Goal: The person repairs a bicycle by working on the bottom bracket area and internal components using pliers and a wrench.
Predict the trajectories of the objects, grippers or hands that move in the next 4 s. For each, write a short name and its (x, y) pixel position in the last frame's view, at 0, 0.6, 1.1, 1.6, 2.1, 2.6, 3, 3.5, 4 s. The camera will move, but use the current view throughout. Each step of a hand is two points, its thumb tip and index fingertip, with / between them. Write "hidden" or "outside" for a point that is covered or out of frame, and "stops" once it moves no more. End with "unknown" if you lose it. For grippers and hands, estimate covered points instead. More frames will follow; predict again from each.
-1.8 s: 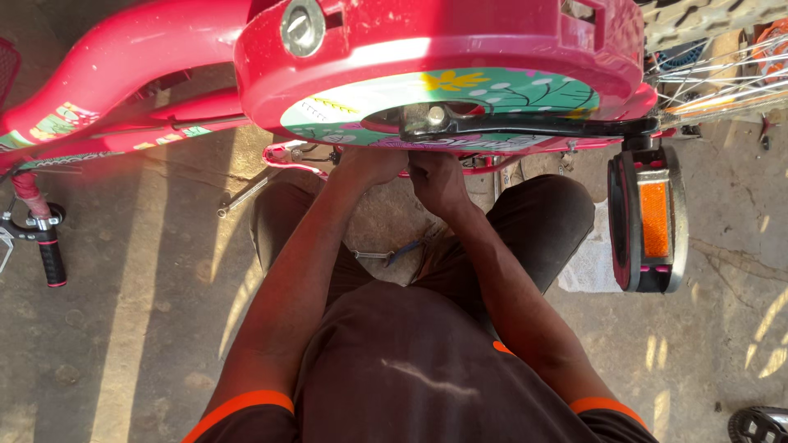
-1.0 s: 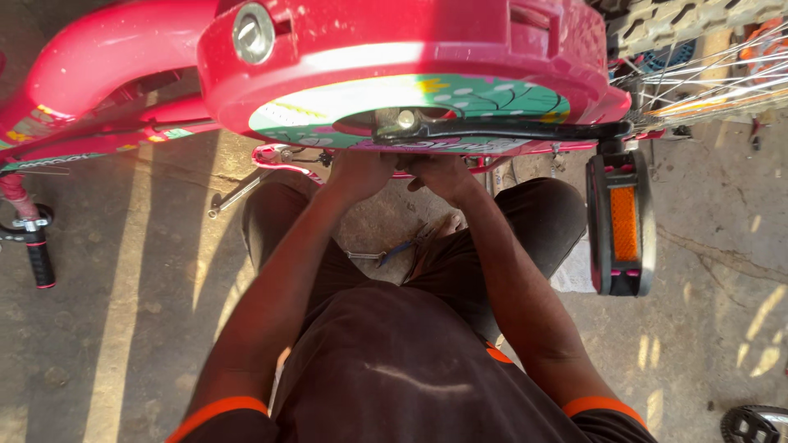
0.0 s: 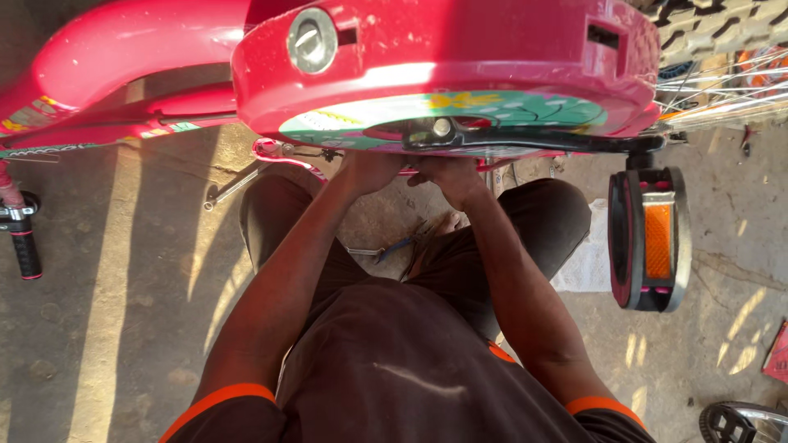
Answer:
left hand: (407, 153)/(409, 147) (399, 152)/(400, 144) (416, 157)/(410, 140) (409, 152)/(407, 139) (416, 156)/(417, 147) (379, 150)/(378, 138) (408, 135)/(404, 134) (414, 132)/(414, 125) (406, 146)/(403, 150)
right hand: (413, 165)/(410, 149) (421, 167)/(417, 157) (419, 170)/(413, 151) (418, 170)/(413, 164) (425, 174)/(420, 168) (413, 174)/(412, 160) (415, 167)/(407, 165) (402, 162)/(401, 161) (406, 170)/(399, 170)

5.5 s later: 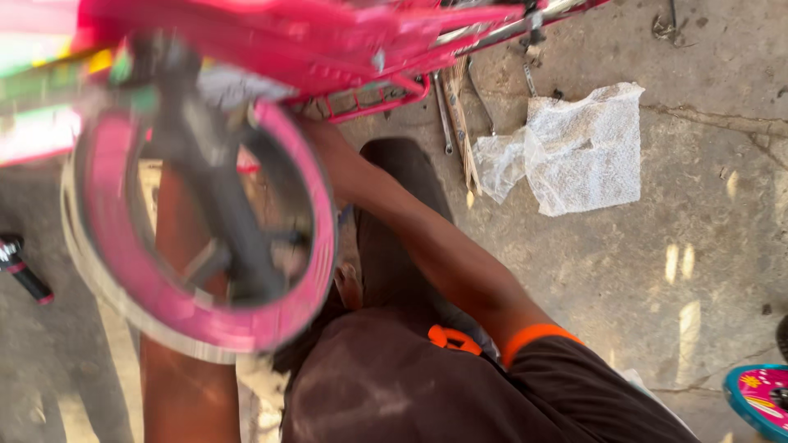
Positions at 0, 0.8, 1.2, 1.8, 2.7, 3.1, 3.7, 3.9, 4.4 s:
small silver wrench: hidden hidden hidden (445, 121) (264, 218) (186, 230) (184, 138) hidden hidden
left hand: (215, 158)/(205, 144) (299, 166)/(282, 159) (481, 32)/(471, 16) (379, 191)/(377, 181) (275, 251)/(266, 240) (206, 223)/(198, 223) (179, 125)/(181, 117) (193, 97)/(199, 97) (173, 113)/(178, 102)
right hand: (305, 162)/(303, 155) (441, 106)/(438, 95) (434, 106)/(436, 99) (443, 139)/(437, 130) (264, 236)/(269, 234) (242, 202)/(226, 190) (261, 142)/(220, 131) (264, 142)/(230, 133) (263, 141)/(247, 140)

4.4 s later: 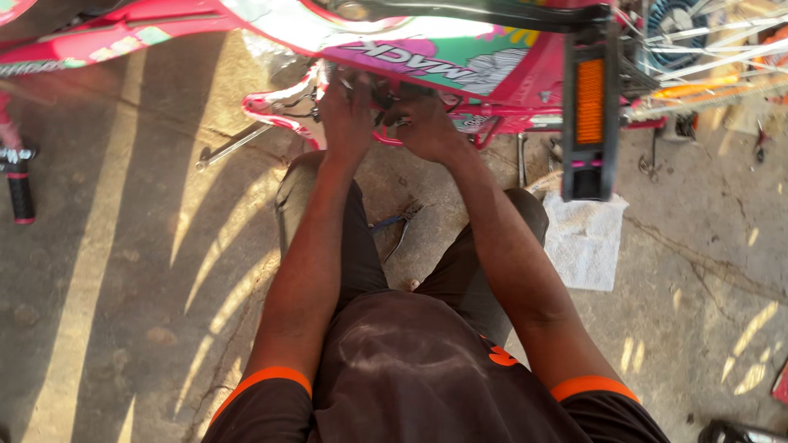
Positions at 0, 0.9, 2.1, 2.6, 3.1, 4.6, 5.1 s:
left hand: (360, 77)/(362, 72) (366, 76)/(366, 82) (372, 70)/(375, 70) (372, 65)/(373, 72) (384, 101)/(378, 87) (371, 60)/(368, 59) (377, 60)/(374, 65)

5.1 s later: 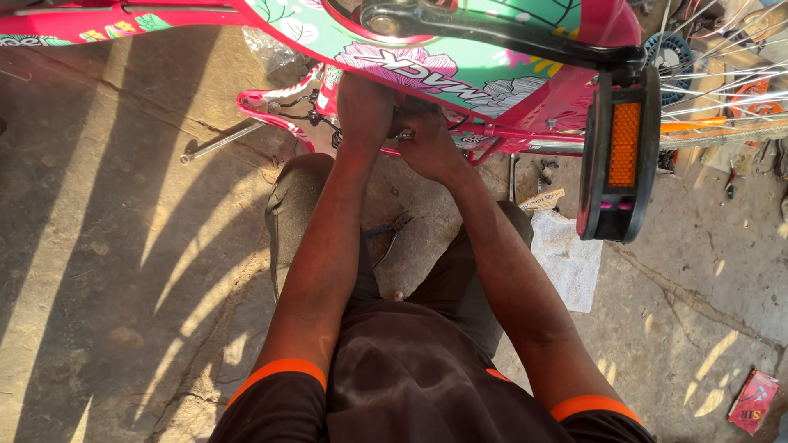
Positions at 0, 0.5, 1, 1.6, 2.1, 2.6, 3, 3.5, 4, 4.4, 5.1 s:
left hand: (387, 80)/(383, 84) (371, 80)/(367, 83) (384, 81)/(378, 78) (381, 92)/(373, 97) (383, 85)/(382, 90) (386, 109)/(382, 100) (372, 95)/(371, 92) (385, 84)/(385, 83) (376, 111)/(372, 101) (368, 88)/(362, 77) (364, 103)/(360, 102)
right hand: (400, 144)/(387, 136) (403, 146)/(391, 137) (403, 146)/(389, 135) (402, 150)/(389, 137) (402, 150)/(389, 139) (400, 149)/(383, 132) (399, 150)/(383, 139) (401, 152)/(384, 140) (403, 154)/(385, 138) (442, 214)/(437, 201) (347, 264)/(342, 260)

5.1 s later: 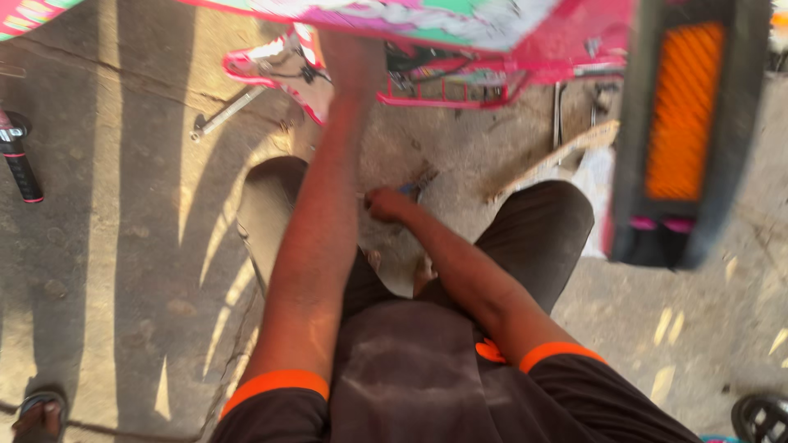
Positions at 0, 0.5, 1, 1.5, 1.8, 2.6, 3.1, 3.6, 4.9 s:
red-handled screwdriver: hidden hidden (397, 162) (539, 203) (542, 204) (436, 220) (504, 179) (465, 195) hidden
left hand: (377, 23)/(372, 22) (415, 8)/outside (397, 10)/outside outside outside (412, 175)/(419, 188) (402, 195)/(420, 179) (393, 206)/(401, 196) (326, 228)/(343, 225)
right hand: (373, 211)/(368, 206) (343, 144)/(339, 132) (405, 179)/(398, 158) (535, 220)/(535, 190) (529, 221)/(531, 184) (437, 249)/(424, 211) (523, 209)/(529, 183) (493, 221)/(481, 203) unknown

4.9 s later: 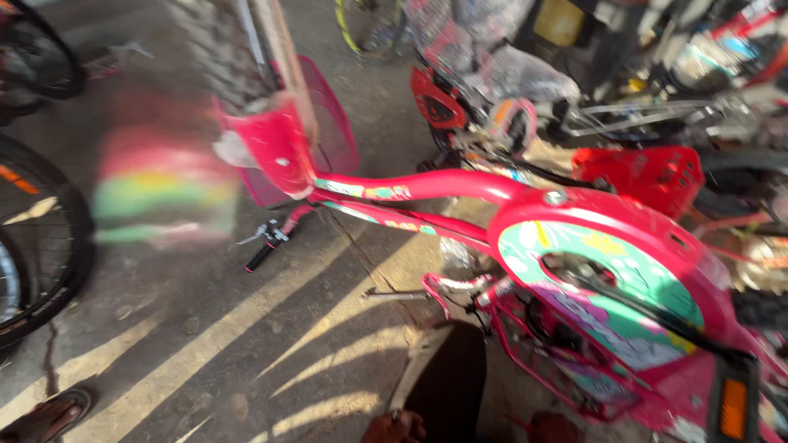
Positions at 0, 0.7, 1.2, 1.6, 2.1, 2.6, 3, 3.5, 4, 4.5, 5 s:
small silver wrench: hidden (481, 270) hidden hidden hidden hidden (491, 292) hidden hidden hidden hidden
red-handled screwdriver: hidden hidden hidden hidden hidden (583, 352) (566, 344) (571, 339) (568, 345) (567, 350) (583, 368)
left hand: (407, 393)/(416, 402) (493, 283)/(495, 283) (510, 278)/(505, 281) (511, 284)/(505, 288) (514, 287)/(516, 283) (511, 294)/(511, 290) (505, 292)/(501, 293) (507, 287)/(502, 284) (470, 302)/(474, 293) (476, 374)/(479, 361) (492, 364)/(490, 351)

